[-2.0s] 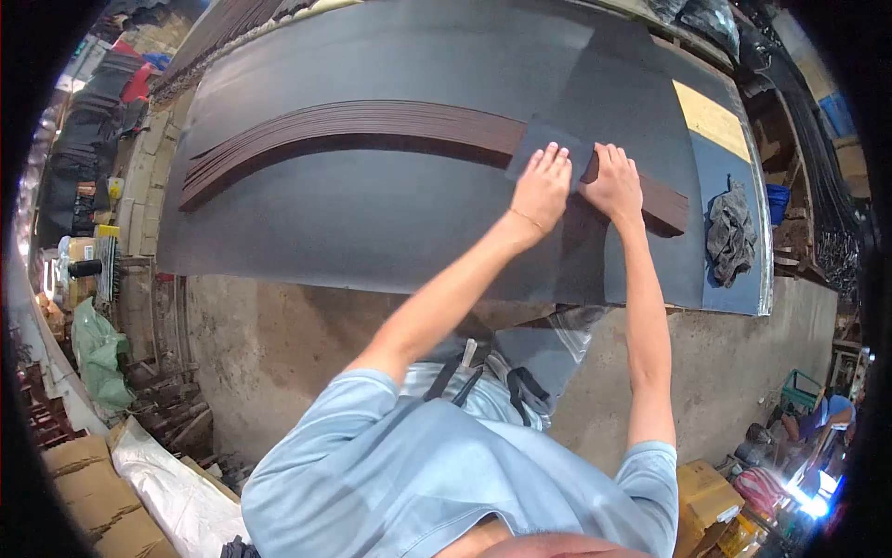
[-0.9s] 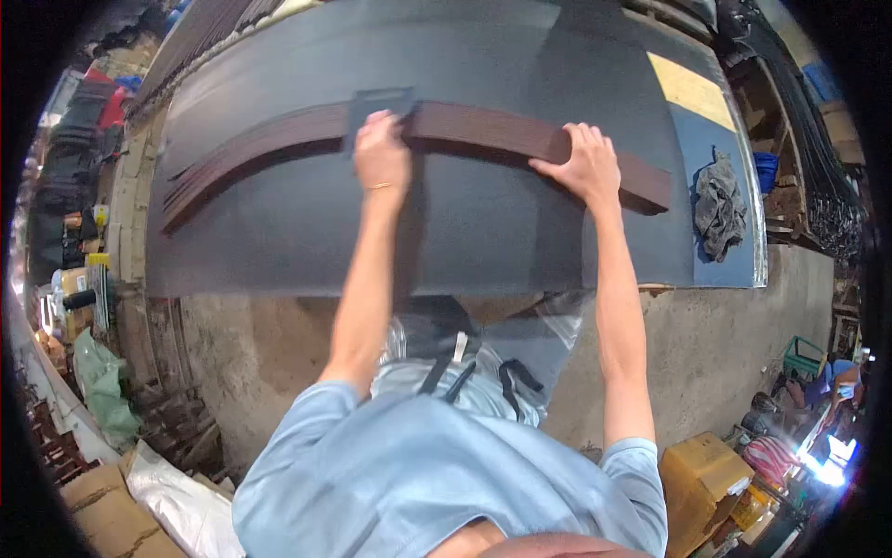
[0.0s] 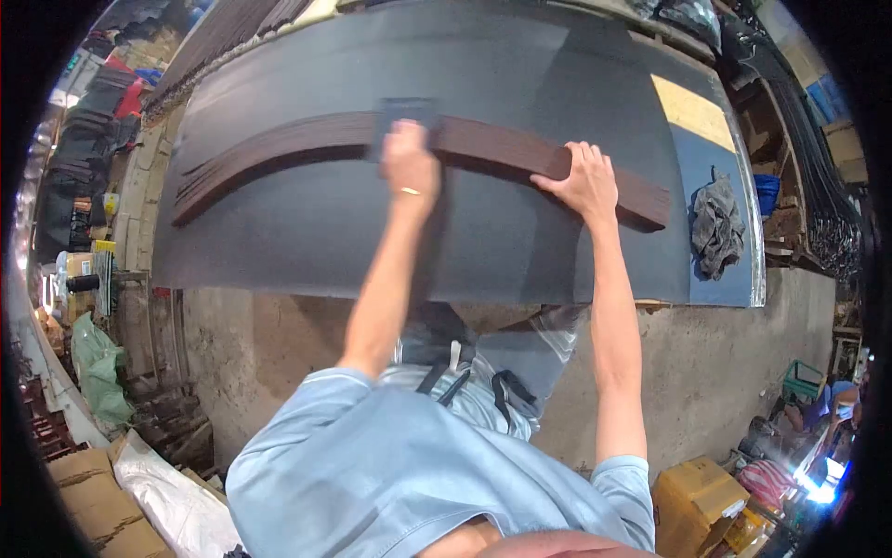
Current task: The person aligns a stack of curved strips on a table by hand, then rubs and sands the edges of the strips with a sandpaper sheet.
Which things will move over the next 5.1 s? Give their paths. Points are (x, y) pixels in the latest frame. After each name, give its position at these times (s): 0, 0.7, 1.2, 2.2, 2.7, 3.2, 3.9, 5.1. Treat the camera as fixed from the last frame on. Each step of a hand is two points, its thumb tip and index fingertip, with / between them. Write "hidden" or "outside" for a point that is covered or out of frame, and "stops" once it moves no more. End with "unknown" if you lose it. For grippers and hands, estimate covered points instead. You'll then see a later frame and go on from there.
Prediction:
stack of long brown strips: (440, 137) (418, 125) (421, 132) (419, 132) (410, 134) (406, 132) (393, 129) (427, 135)
dark sandpaper sheet: (407, 126) (419, 145) (449, 144) (479, 139) (516, 149) (519, 147) (429, 138) (390, 124)
left hand: (416, 144)/(422, 132) (484, 156)/(461, 129) (487, 152)/(483, 119) (510, 147)/(504, 129) (524, 166)/(525, 144) (523, 170)/(531, 154) (449, 140)/(449, 129) (421, 145)/(433, 129)
right hand: (536, 178)/(572, 149) (534, 181)/(557, 139) (534, 179)/(555, 141) (532, 176)/(554, 139) (536, 179)/(569, 128) (538, 178)/(580, 124) stops

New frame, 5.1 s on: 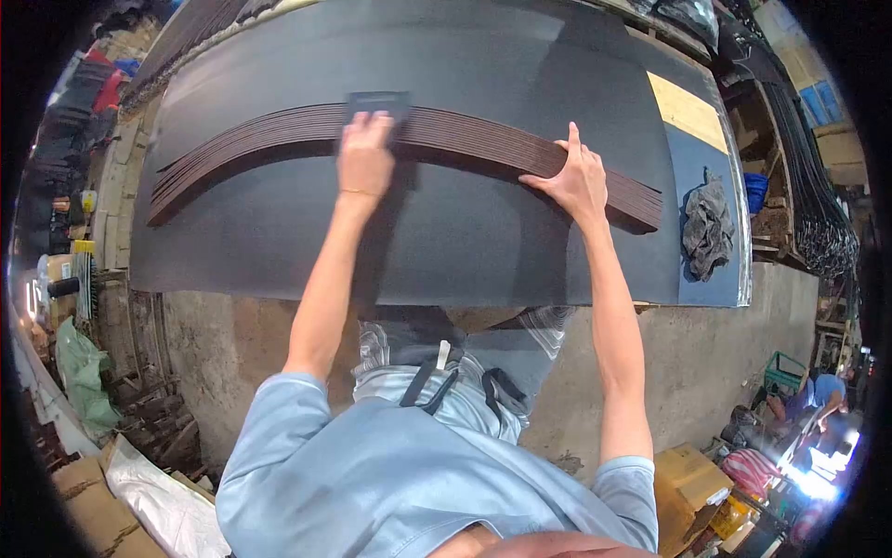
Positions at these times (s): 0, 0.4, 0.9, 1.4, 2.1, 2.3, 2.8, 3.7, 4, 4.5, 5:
stack of long brown strips: (415, 128) (407, 127) (400, 125) (414, 127) (400, 125) (409, 128) (414, 126) (406, 126) (401, 126) (382, 125) (400, 126)
dark sandpaper sheet: (376, 117) (366, 114) (309, 122) (357, 116) (525, 153) (353, 119) (362, 119) (467, 122) (485, 128) (488, 135) (501, 141)
left hand: (409, 140)/(422, 123) (373, 134)/(384, 118) (373, 119)/(380, 107) (413, 143)/(419, 118) (514, 177)/(525, 161) (358, 133)/(361, 118) (400, 140)/(387, 100) (490, 145)/(492, 129) (509, 144)/(507, 132) (524, 153)/(522, 140) (532, 164)/(525, 152)
right hand: (522, 178)/(574, 127) (523, 179)/(572, 127) (527, 175)/(575, 122) (522, 179)/(576, 127) (530, 175)/(582, 128) (526, 177)/(572, 128) (491, 173)/(519, 121) (495, 172)/(522, 129) (507, 160)/(539, 107) (500, 164)/(550, 98) (517, 159)/(552, 102)

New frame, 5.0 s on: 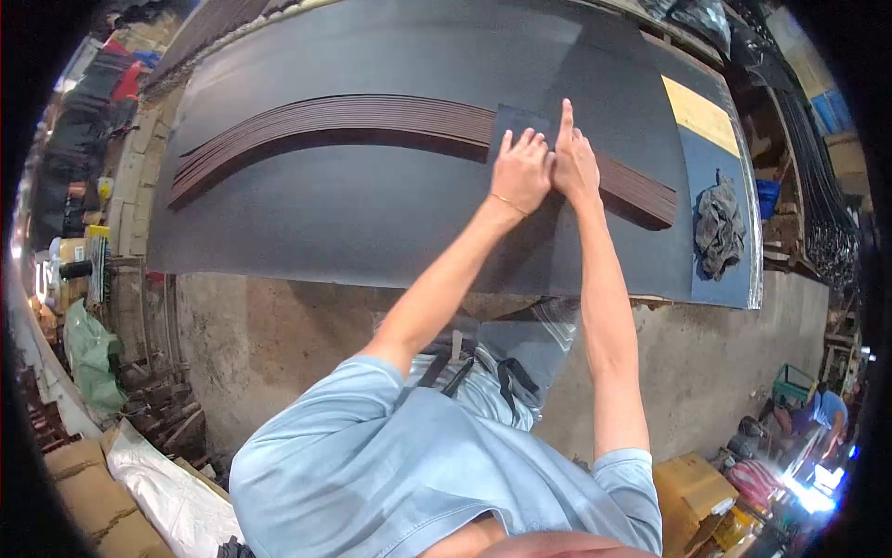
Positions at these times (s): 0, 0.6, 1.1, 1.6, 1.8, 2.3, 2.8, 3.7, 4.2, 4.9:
stack of long brown strips: (425, 119) (418, 117) (455, 123) (397, 111) (448, 120) (451, 119) (415, 116) (413, 114) (411, 114) (404, 112)
dark sandpaper sheet: (523, 135) (465, 118) (427, 104) (434, 114) (407, 119) (413, 116) (492, 124) (478, 116) (465, 108) (443, 103)
left hand: (551, 158)/(545, 147) (481, 138)/(477, 130) (443, 117)/(442, 109) (447, 130)/(445, 119) (427, 139)/(416, 116) (442, 142)/(429, 106) (518, 157)/(523, 131) (486, 144)/(489, 121) (468, 137)/(484, 107) (462, 123)/(465, 106)
right hand: (537, 154)/(570, 100) (513, 164)/(570, 103) (516, 162)/(572, 103) (512, 162)/(552, 107) (509, 165)/(536, 111) (480, 145)/(517, 105) (512, 154)/(537, 114) (495, 158)/(533, 100) (493, 157)/(515, 118) (488, 154)/(529, 97)

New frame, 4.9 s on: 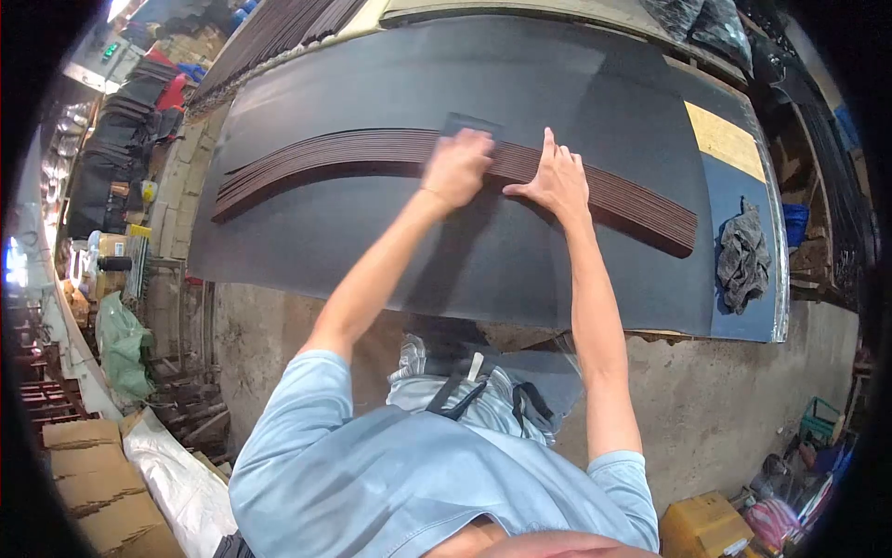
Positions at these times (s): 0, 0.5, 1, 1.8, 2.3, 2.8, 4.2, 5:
stack of long brown strips: (432, 148) (455, 151) (496, 159) (484, 157) (488, 158) (439, 152) (483, 170) (410, 148)
dark sandpaper sheet: (468, 139) (420, 130) (468, 139) (447, 139) (406, 127) (382, 172) (306, 232) (306, 232)
left hand: (486, 159)/(490, 141) (432, 136)/(433, 126) (489, 149)/(484, 134) (459, 155)/(464, 139) (424, 141)/(426, 128) (391, 179)/(392, 158) (371, 431)/(373, 435) (338, 224)/(331, 195)
right hand: (510, 189)/(550, 132) (503, 189)/(553, 123) (537, 195)/(589, 131) (538, 199)/(596, 137) (538, 198)/(600, 140) (538, 195)/(583, 136) (548, 200)/(572, 160) (549, 195)/(577, 159)

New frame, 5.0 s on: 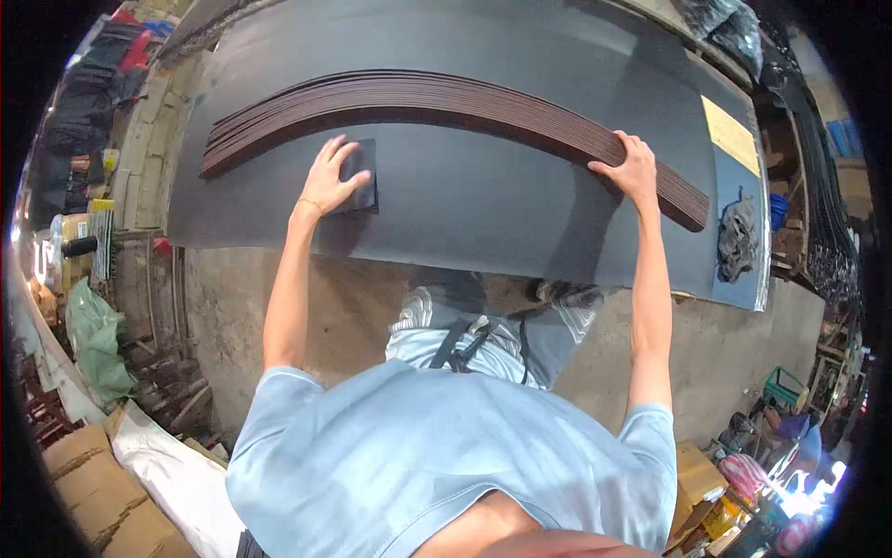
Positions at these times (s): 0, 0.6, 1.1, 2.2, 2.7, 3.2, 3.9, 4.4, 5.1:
stack of long brown strips: (446, 98) (472, 104) (491, 137) (508, 144) (510, 141) (520, 147) (531, 146) (493, 138) (469, 135)
left hand: (365, 175)/(354, 143) (325, 129)/(348, 60) (318, 155)/(332, 112) (504, 164)/(502, 116) (587, 186)/(591, 136) (584, 182)/(589, 138) (585, 181)/(579, 135) (600, 187)/(594, 143) (534, 168)/(529, 123)
right hand: (589, 163)/(615, 133) (591, 176)/(613, 126) (634, 212)/(643, 168) (600, 189)/(627, 152) (598, 189)/(626, 154) (700, 186)/(717, 185) (711, 206)/(705, 200) (609, 154)/(616, 143) (610, 154)/(614, 148)

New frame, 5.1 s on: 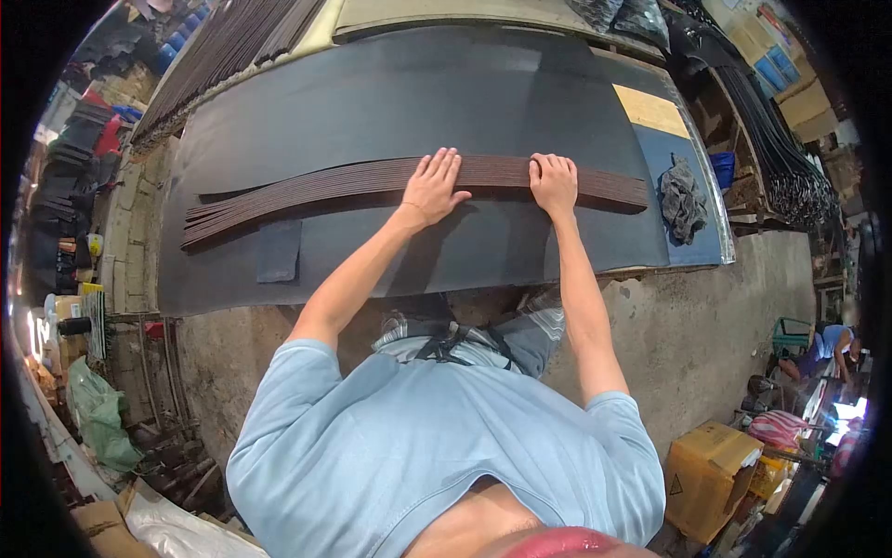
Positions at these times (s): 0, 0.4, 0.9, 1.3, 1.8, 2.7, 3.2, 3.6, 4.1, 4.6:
stack of long brown strips: (408, 177) (411, 175) (414, 175) (410, 175) (399, 176) (459, 171) (448, 179) (463, 181) (450, 180) (441, 176)
left hand: (468, 192)/(456, 154) (452, 189)/(443, 156) (451, 192)/(445, 156) (448, 194)/(444, 153) (439, 194)/(427, 153) (440, 188)/(430, 148) (426, 199)/(420, 153) (429, 196)/(423, 153) stops
right hand: (533, 162)/(536, 156) (474, 181)/(492, 149) (519, 194)/(533, 161) (526, 196)/(537, 156) (529, 191)/(537, 151) (567, 246)/(594, 228) (506, 409)/(495, 412) (453, 527)/(445, 536) outside outside

